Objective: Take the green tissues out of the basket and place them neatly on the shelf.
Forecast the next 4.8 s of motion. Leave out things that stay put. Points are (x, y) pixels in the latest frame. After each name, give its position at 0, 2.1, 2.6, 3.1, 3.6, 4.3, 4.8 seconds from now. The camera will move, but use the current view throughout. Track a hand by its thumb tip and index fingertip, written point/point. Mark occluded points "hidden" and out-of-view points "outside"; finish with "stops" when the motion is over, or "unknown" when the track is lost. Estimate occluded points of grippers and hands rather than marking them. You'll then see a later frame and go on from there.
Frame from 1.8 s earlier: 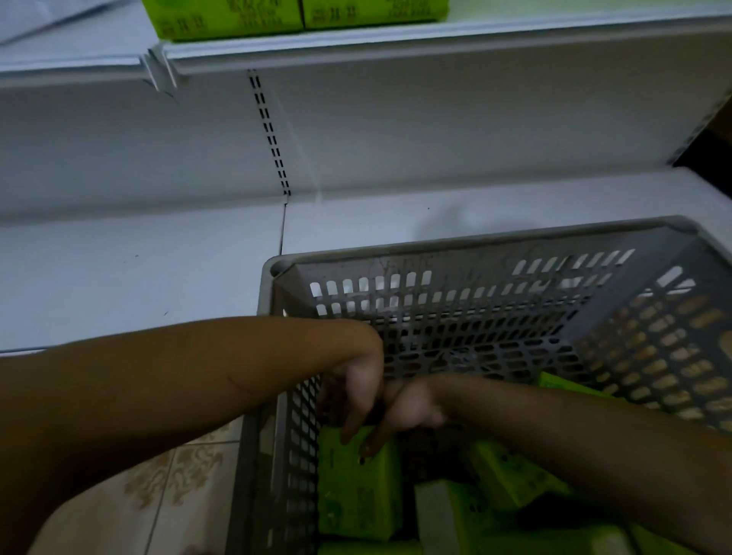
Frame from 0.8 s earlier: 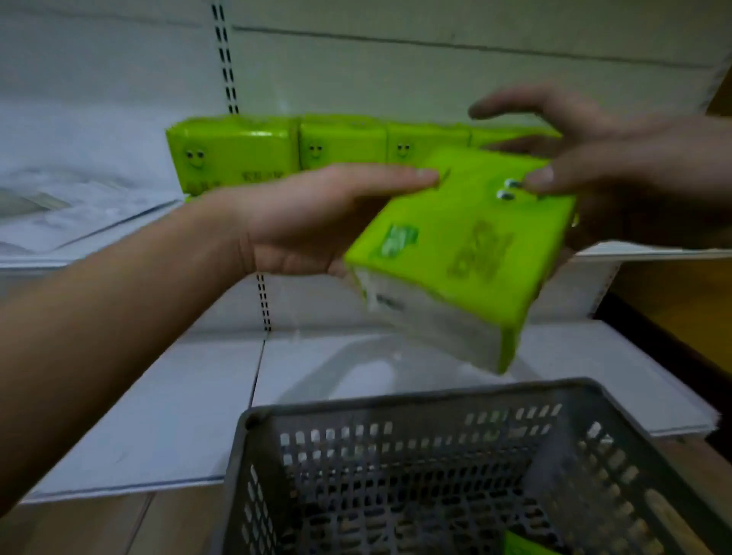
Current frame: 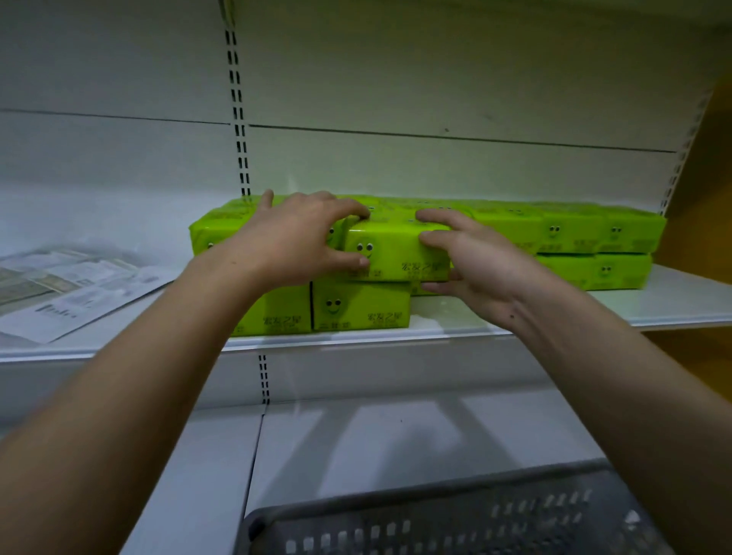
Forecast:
green tissue pack: (396, 245) hidden hidden (351, 246) stops
green tissue pack: hidden outside outside (553, 508) (526, 313) (461, 294) (449, 301)
right hand: (420, 235)/(408, 214) outside outside (572, 475)/(558, 406) (537, 285)/(554, 251) (495, 297)/(481, 265) (538, 496)/(532, 514)

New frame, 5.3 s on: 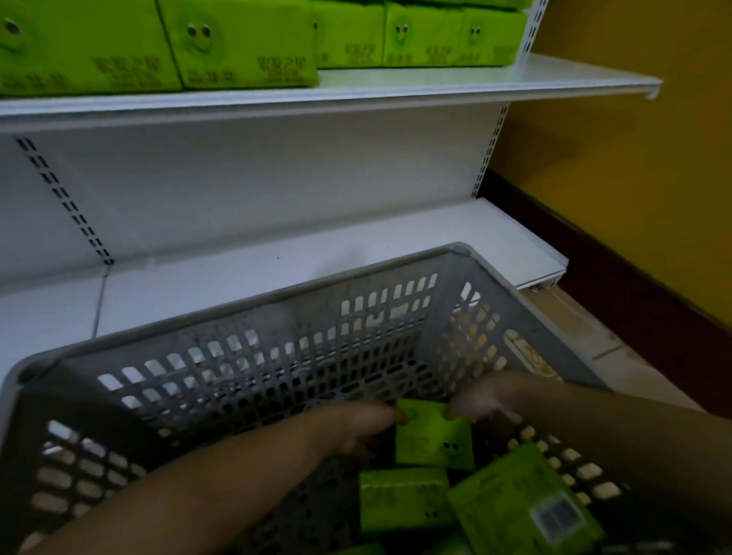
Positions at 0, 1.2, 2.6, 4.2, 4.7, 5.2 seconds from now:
green tissue pack: (433, 435) (437, 231) outside hidden hidden hidden
green tissue pack: (405, 499) hidden hidden (412, 472) (410, 381) (385, 368)
left hand: (406, 422)/(411, 428) (434, 269)/(411, 198) outside (388, 463)/(382, 411) (382, 362)/(389, 373) (362, 319)/(397, 345)
right hand: (439, 406)/(446, 393) (443, 200)/(438, 220) outside (408, 435)/(415, 391) (411, 365)/(401, 338) (389, 293)/(377, 303)

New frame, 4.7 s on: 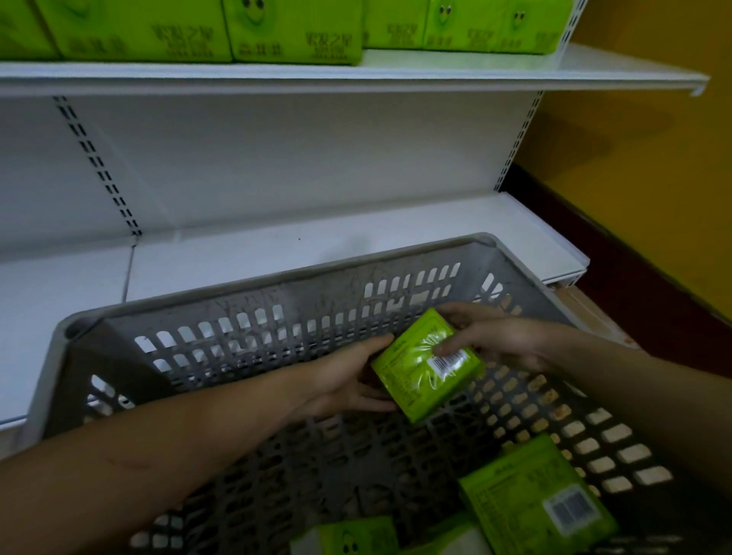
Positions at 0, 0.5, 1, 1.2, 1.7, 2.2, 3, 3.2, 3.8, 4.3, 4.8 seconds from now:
green tissue pack: (427, 364) (404, 349) (423, 347) (426, 341) (459, 243) (464, 114) (435, 27) (426, 23) (410, 31) stops
green tissue pack: (538, 500) (538, 500) (538, 500) (538, 500) (538, 500) (538, 500) (538, 500) (538, 500) (538, 500) (546, 503) (534, 449)
left hand: (400, 343)/(405, 355) (386, 299)/(417, 328) (406, 343)/(416, 328) (408, 333)/(418, 304) (494, 308)/(454, 260) (459, 79)/(419, 51) (424, 118)/(432, 21) (419, 105)/(412, 17) (467, 304)/(473, 309) (511, 498)/(514, 482) (497, 473)/(501, 417)
right hand: (430, 348)/(420, 322) (413, 275)/(400, 285) (429, 251)/(417, 251) (422, 304)/(406, 291) (470, 219)/(444, 192) (516, 87)/(511, 75) (446, 22)/outside (431, 19)/outside (453, 217)/(448, 238) (478, 437)/(481, 433) (460, 378)/(467, 393)

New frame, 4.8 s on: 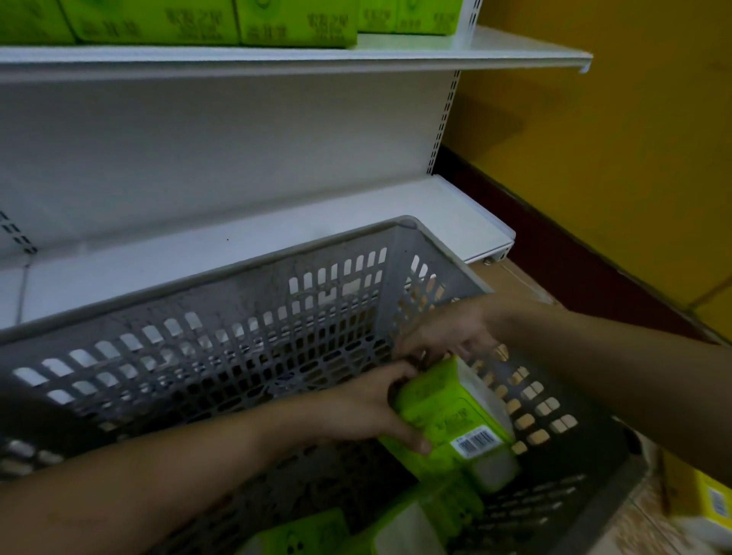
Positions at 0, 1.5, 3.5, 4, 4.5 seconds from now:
green tissue pack: (450, 421) (380, 202) hidden hidden hidden
green tissue pack: (391, 534) (391, 534) (391, 534) outside (392, 531)
left hand: (428, 448)/(431, 393) (362, 188)/(367, 164) (344, 526)/(343, 516) (355, 546)/(358, 519) outside/(347, 502)
right hand: (393, 361)/(404, 375) (354, 123)/(359, 109) (340, 511)/(355, 488) unknown

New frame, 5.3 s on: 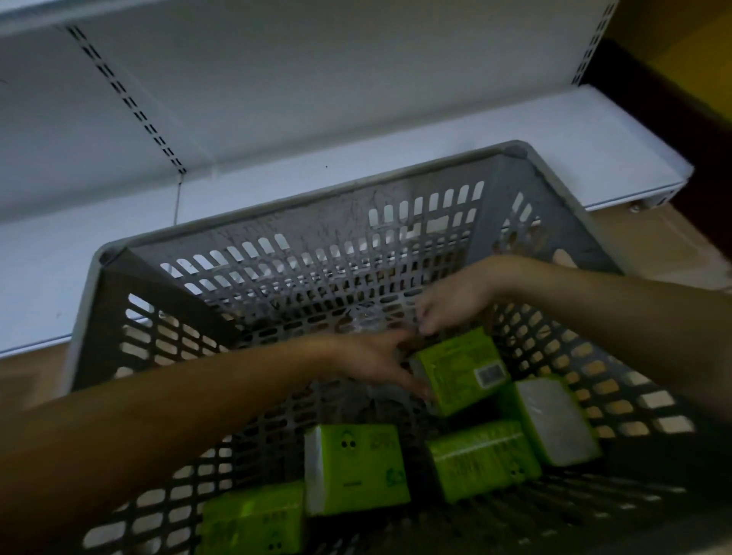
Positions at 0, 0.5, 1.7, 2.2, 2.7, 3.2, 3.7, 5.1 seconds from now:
green tissue pack: (460, 371) (479, 357) (429, 167) outside outside outside outside outside
green tissue pack: (356, 468) (356, 468) (356, 468) (356, 468) (356, 468) (356, 468) (356, 468) (381, 405)
left hand: (434, 400)/(434, 340) (474, 400)/(450, 326) (425, 195)/(460, 192) outside outside outside (415, 242)/(434, 243) (377, 371)/(375, 353)
right hand: (421, 342)/(444, 343) (459, 330)/(477, 338) (410, 113)/(434, 111) outside outside outside (431, 44)/(405, 50) (381, 338)/(370, 334)

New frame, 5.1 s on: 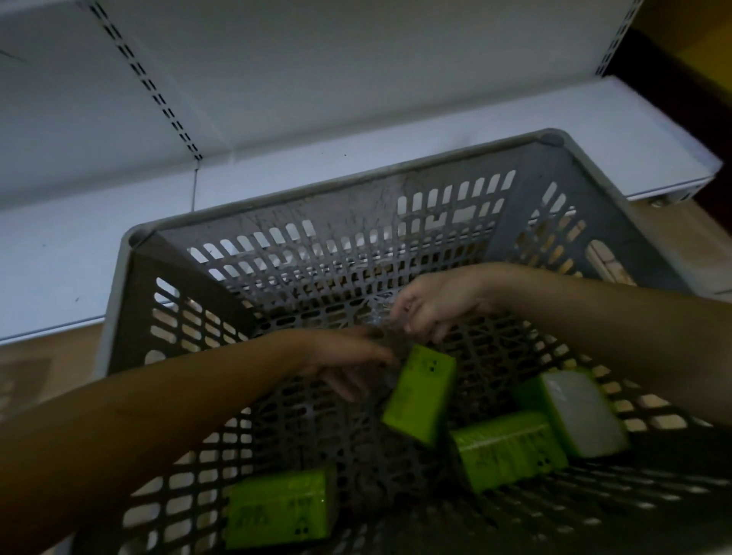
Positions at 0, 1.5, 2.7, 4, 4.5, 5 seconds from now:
green tissue pack: (420, 394) (619, 28) outside hidden hidden hidden
green tissue pack: (278, 507) (278, 507) (278, 507) (278, 507) (286, 492) (294, 477)
left hand: (401, 362)/(397, 344) (540, 47)/(533, 62) outside unknown
right hand: (405, 329)/(393, 325) (564, 9)/(516, 43) outside (325, 410)/(329, 430) (333, 491)/(331, 506) (336, 436)/(335, 446)

